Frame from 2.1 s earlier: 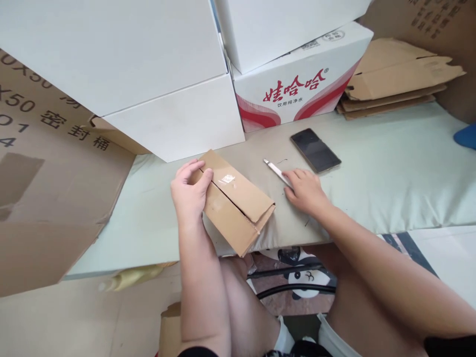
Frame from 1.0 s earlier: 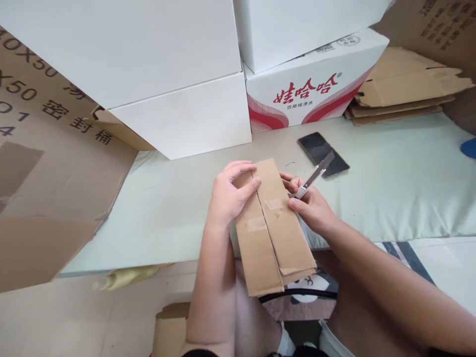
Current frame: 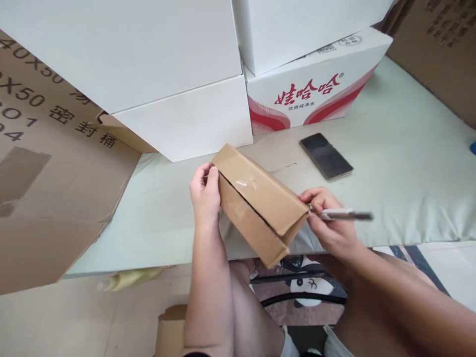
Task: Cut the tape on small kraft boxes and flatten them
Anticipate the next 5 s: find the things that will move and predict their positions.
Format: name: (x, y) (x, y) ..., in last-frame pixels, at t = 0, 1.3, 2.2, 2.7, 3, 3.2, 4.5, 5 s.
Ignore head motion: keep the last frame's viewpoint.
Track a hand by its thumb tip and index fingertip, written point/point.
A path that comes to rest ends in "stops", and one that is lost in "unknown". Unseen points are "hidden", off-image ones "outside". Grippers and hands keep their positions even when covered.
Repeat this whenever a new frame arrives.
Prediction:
small kraft cardboard box: (257, 203) (264, 178) (263, 173) (271, 169) stops
white utility knife: (342, 215) (333, 172) (343, 177) (335, 180) (332, 181) (323, 188) (327, 182) (326, 182)
left hand: (216, 164)/(218, 165) (224, 173)/(220, 163) (226, 179)/(220, 164) unknown
right hand: (304, 211)/(318, 217) (317, 178)/(315, 190) (323, 177)/(324, 191) (317, 181)/(314, 189) (316, 182)/(311, 190) (312, 184)/(306, 193) (309, 187)/(298, 176) (309, 186)/(297, 178)

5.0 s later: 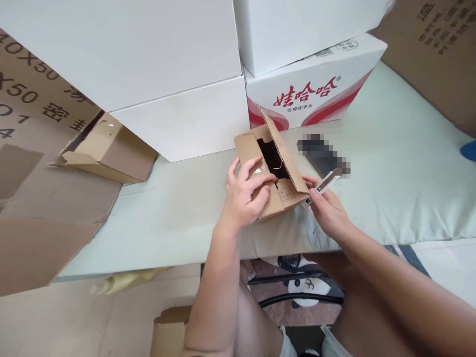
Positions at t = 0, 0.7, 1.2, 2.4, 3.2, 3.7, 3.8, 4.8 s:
small kraft cardboard box: (272, 171) (268, 167) (259, 163) stops
white utility knife: (324, 182) (321, 186) (322, 180) (292, 205) (290, 201) (309, 181) (306, 180) (299, 210)
left hand: (265, 186)/(276, 182) (260, 183)/(271, 179) (252, 178)/(261, 173) stops
right hand: (307, 187)/(295, 179) (308, 185)/(297, 186) (306, 187)/(304, 190) (293, 200)/(283, 214) (290, 204)/(286, 216) (306, 191)/(301, 188) (302, 192)/(297, 186) (294, 199)/(291, 196)

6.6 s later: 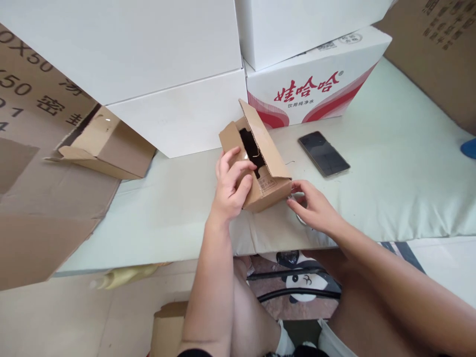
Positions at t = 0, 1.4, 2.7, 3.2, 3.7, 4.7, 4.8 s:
small kraft cardboard box: (257, 160) (273, 229) (301, 246) (289, 207) (280, 178) (234, 128) (236, 127)
white utility knife: (298, 210) (298, 210) (298, 210) (298, 210) (298, 210) (286, 210) (284, 210)
left hand: (251, 176)/(254, 172) (212, 185)/(214, 188) (234, 183)/(236, 187) unknown
right hand: (288, 201)/(287, 191) (337, 171)/(310, 175) (377, 165)/(350, 189) unknown

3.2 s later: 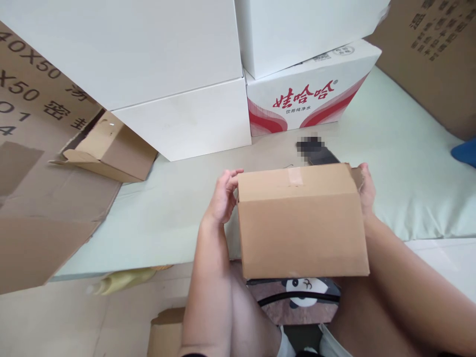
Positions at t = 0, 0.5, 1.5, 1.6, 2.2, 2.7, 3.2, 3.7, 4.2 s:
small kraft cardboard box: (288, 208) (279, 180) (234, 132) (236, 131) (264, 149) stops
white utility knife: (297, 211) (297, 211) (285, 211) (283, 211) (313, 198) (311, 197) (305, 195) stops

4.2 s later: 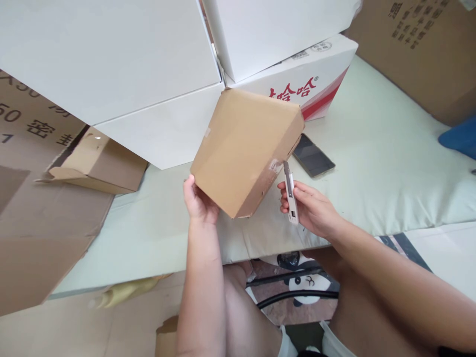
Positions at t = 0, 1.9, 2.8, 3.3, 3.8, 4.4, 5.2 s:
small kraft cardboard box: (248, 151) (246, 160) (250, 153) (248, 146) (262, 151) (282, 160) (266, 156)
white utility knife: (290, 193) (283, 205) (285, 202) (303, 186) (297, 186) (305, 205) (311, 189)
left hand: (191, 172)/(204, 168) (195, 174)/(206, 172) (200, 174)/(211, 173) (201, 174)/(214, 173) unknown
right hand: (291, 187)/(279, 187) (281, 194)/(275, 199) (283, 190)/(278, 196) (299, 179)/(296, 182) (290, 187)/(287, 189) (305, 180)/(300, 181) (308, 171)/(307, 179)

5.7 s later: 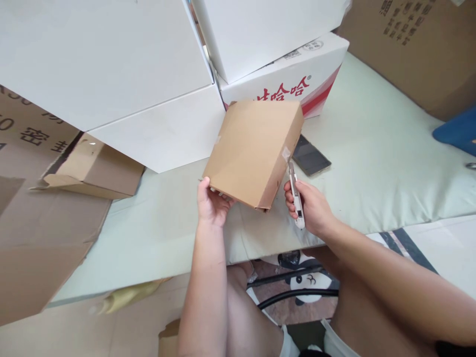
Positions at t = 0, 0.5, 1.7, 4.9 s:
small kraft cardboard box: (255, 154) (254, 154) (249, 154) (272, 189)
right hand: (289, 179)/(286, 189) (286, 183)/(285, 191) (282, 185)/(281, 194) (329, 161)/(313, 162)

